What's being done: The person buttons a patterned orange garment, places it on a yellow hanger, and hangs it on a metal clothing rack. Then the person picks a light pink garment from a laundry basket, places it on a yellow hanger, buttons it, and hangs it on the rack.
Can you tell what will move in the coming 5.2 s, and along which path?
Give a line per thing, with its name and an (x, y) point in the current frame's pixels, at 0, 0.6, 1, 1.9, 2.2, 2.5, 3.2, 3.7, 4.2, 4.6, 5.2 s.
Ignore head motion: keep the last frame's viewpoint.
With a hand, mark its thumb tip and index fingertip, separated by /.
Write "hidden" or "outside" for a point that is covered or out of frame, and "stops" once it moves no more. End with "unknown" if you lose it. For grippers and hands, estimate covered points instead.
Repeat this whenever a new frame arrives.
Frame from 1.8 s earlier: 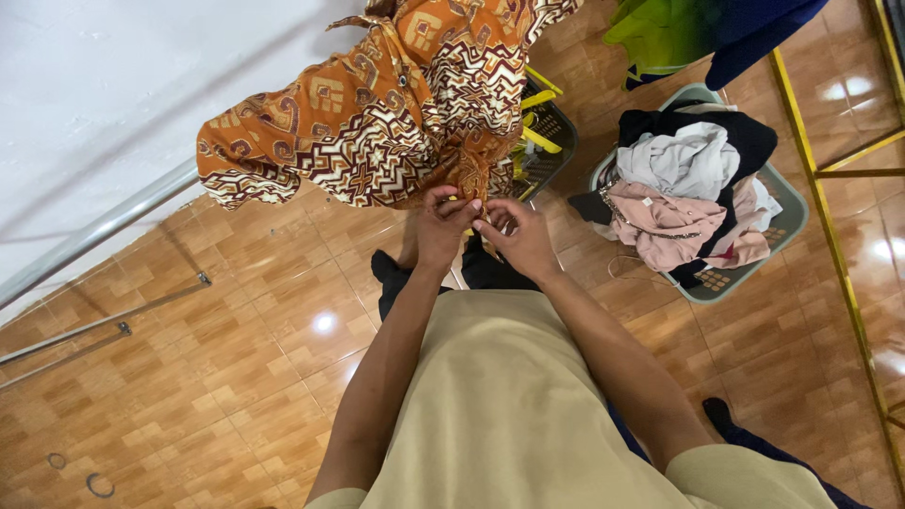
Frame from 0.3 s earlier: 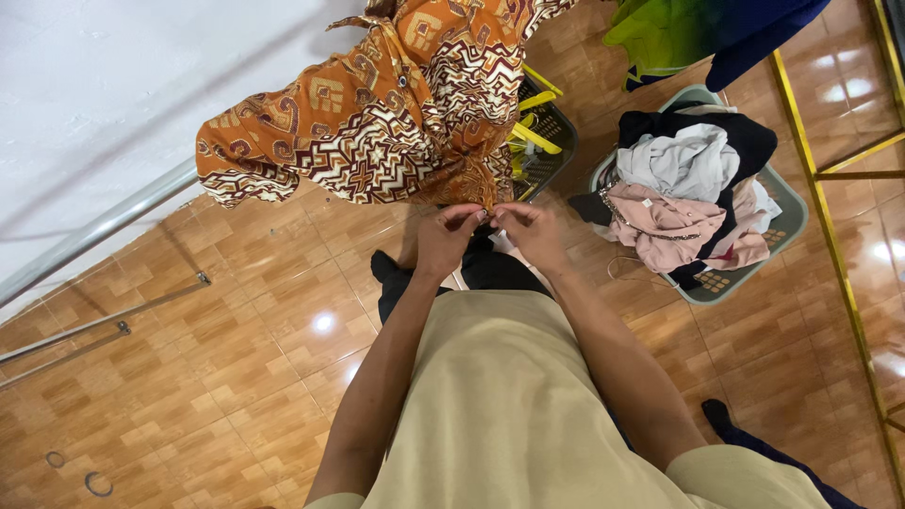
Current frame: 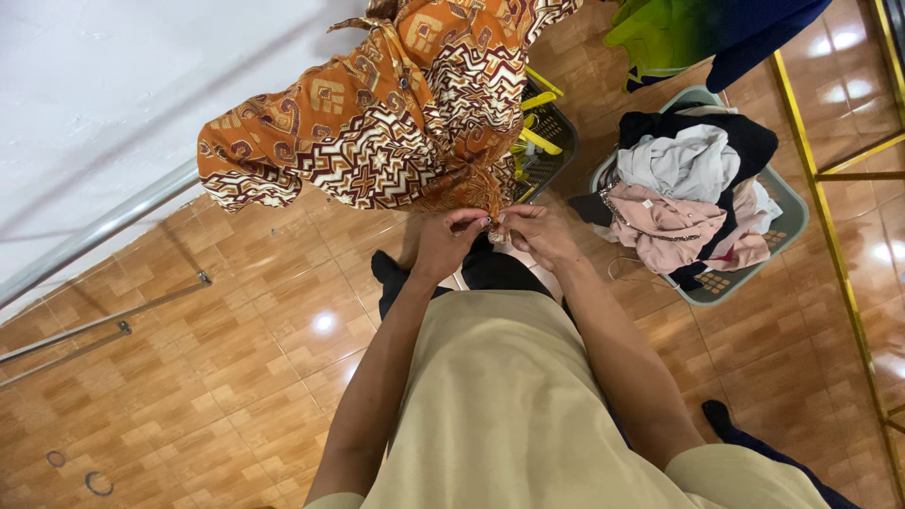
orange patterned shirt: (403, 116) (399, 112) (406, 114) (409, 109) (409, 101) (412, 104) (417, 98) stops
left hand: (484, 223)/(485, 215) (482, 214)/(481, 213) (473, 214)/(469, 209) (468, 213)/(466, 205) (469, 216)/(463, 204) (468, 216)/(466, 204) (467, 218)/(466, 221) (473, 237)/(466, 224) (463, 226)/(457, 222) (458, 226)/(461, 222) (453, 184)/(430, 184)
right hand: (504, 218)/(498, 219) (487, 219)/(490, 212) (481, 224)/(482, 222) (478, 207)/(474, 205) (476, 207)/(472, 207) (477, 209)/(475, 212) (474, 221)/(471, 224) (478, 210)/(473, 212) (479, 227)/(479, 218) (503, 216)/(500, 213) (474, 272)/(473, 269)

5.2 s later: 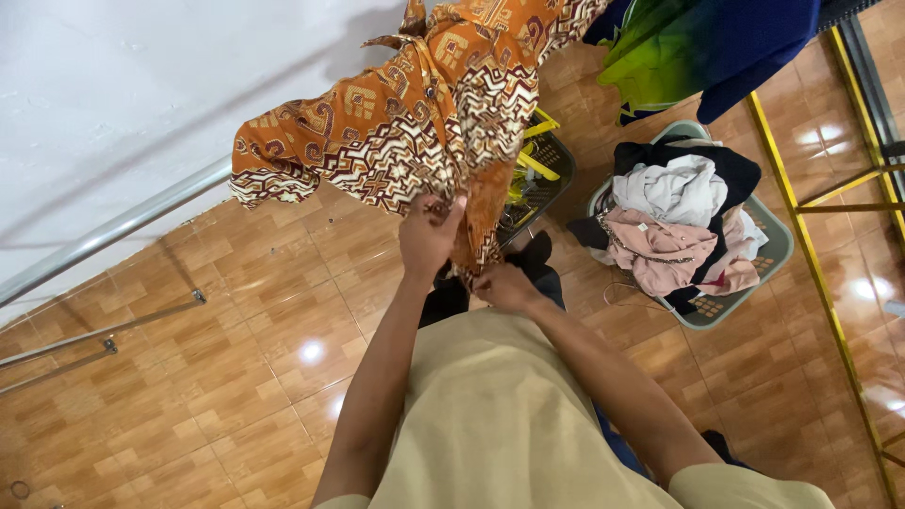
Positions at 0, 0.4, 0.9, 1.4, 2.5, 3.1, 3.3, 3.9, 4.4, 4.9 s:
orange patterned shirt: (421, 124) (425, 99) (408, 100) (422, 99) (395, 140) (401, 144) (399, 153) (408, 166) (411, 172) (416, 161)
yellow hanger: hidden hidden outside (376, 8) (349, 70) (363, 117) (363, 142) (370, 127) (382, 126) (404, 109)
left hand: (461, 206)/(438, 206) (439, 156)/(431, 164) (440, 188)/(436, 202) (372, 157)/(327, 142) (243, 120)/(242, 134) (290, 116)/(308, 133) (276, 98)/(292, 136) (359, 150)/(343, 126) (376, 138)/(357, 117) (392, 126)/(373, 111)
right hand: (478, 293)/(476, 289) (469, 194)/(461, 183) outside (419, 8)/outside (438, 92)/(474, 67) (452, 117)/(475, 85) (451, 134)/(468, 97) (450, 132)/(462, 107) (435, 129)/(438, 121) (457, 94)/(461, 76)

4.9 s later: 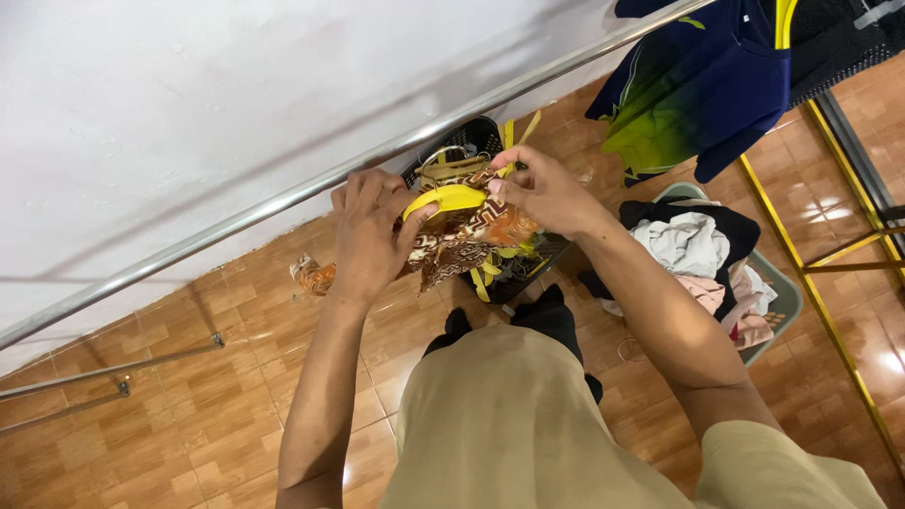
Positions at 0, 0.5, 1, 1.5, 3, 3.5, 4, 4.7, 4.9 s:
orange patterned shirt: (452, 240) (439, 238) (449, 221) (451, 208) (425, 245) (410, 252) (408, 239) (420, 221) (426, 214)
yellow hanger: (444, 198) (425, 183) (444, 159) (473, 122) (378, 231) (346, 240) (334, 233) (385, 171) (384, 162)
left hand: (436, 213)/(419, 200) (414, 184)/(406, 180) (386, 209)/(375, 186) (353, 230)/(347, 216) (382, 244)/(372, 211) (334, 224)/(337, 219) (312, 212)/(317, 211) (366, 129)/(379, 145) (353, 116)/(364, 132)
right hand: (489, 186)/(491, 171) (469, 237)/(470, 174) (511, 184)/(504, 157) (540, 162)/(551, 121) (474, 228)/(482, 195) (518, 211)/(526, 199) (535, 170)/(528, 162) (528, 173)/(511, 144) (537, 175)/(533, 152)

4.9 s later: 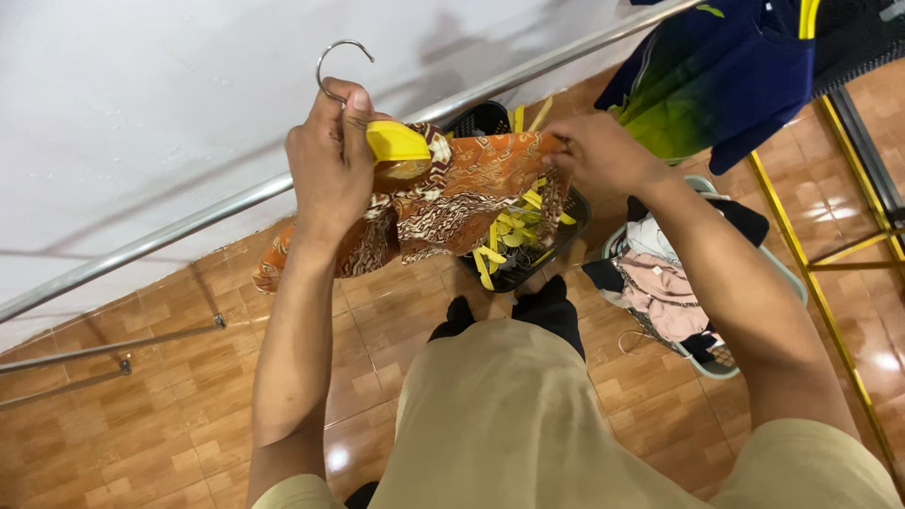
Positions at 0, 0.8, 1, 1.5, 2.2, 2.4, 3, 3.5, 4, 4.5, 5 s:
orange patterned shirt: (431, 198) (441, 195) (441, 192) (425, 207) (446, 207) (452, 192) (534, 151) (650, 116) (800, 101) (718, 123) (685, 47)
yellow hanger: (392, 141) (400, 129) (407, 121) (448, 140) (482, 140) (503, 126) (541, 65) (684, 13) (765, 10) (679, 35) outside
left hand: (362, 93)/(373, 110) (382, 81)/(389, 100) (395, 78)/(395, 89) (450, 115)/(450, 118) (490, 106)/(485, 110) (521, 93)/(519, 43) outside outside outside (651, 61)/(625, 26) outside
right hand: (545, 165)/(543, 142) (569, 142)/(604, 128) (539, 158)/(556, 173) (471, 165)/(475, 178) (489, 157)/(500, 127) (515, 140)/(522, 117) (571, 69)/(575, 48) (720, 21)/outside (816, 2)/outside (719, 17)/(717, 19) outside

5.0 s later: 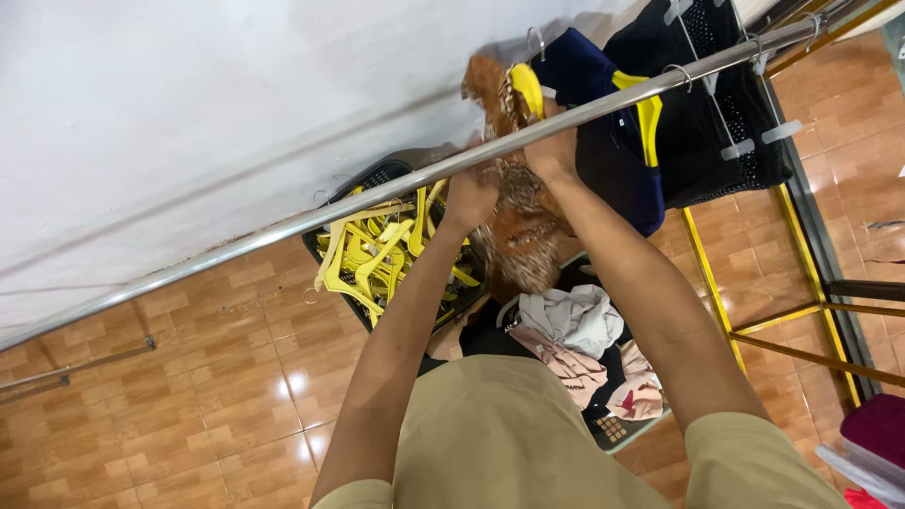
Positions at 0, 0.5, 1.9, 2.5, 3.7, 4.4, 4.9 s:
orange patterned shirt: (516, 191) (512, 120) (564, 191) (578, 184) (552, 160) (549, 185) (552, 189)
yellow hanger: (526, 89) (553, 93) (578, 140) (585, 122) (572, 132) (569, 143) (577, 145)
left hand: (494, 170)/(492, 151) (529, 202)/(495, 158) (564, 152)/(576, 135) (587, 130)/(598, 99) (662, 131)/(687, 65) (576, 125)/(557, 84) (592, 128)/(575, 106)
right hand: (532, 116)/(538, 104) (554, 130)/(558, 112) (609, 109)/(606, 59) (703, 81)/(691, 33) (679, 72)/(685, 68) (622, 109)/(622, 67) (616, 98)/(618, 95)

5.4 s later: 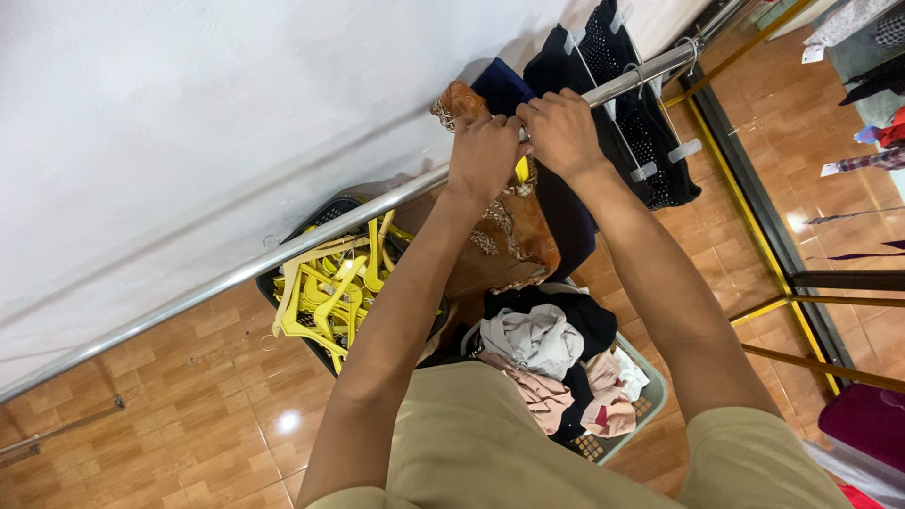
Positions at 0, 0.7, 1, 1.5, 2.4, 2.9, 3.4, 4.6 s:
orange patterned shirt: (509, 219) (480, 219) stops
yellow hanger: (522, 167) (494, 168) (494, 168) (494, 168) hidden hidden hidden hidden
light pink garment: (540, 396) (540, 396) (540, 396) (540, 396) (540, 396) (540, 396) (513, 369) (457, 399)
left hand: (529, 151)/(512, 135) (374, 144)/(366, 148) (254, 161)/(249, 171) (146, 188)/(147, 199) (321, 397)/(323, 385) (425, 416)/(425, 409) (471, 444)/(465, 443) (426, 410)/(437, 407)
right hand: (528, 129)/(530, 125) (502, 132)/(498, 95) (319, 143)/(320, 139) (174, 187)/(186, 187) (364, 410)/(377, 409) (487, 435)/(490, 430) (537, 398)/(534, 381) (438, 441)/(435, 430)

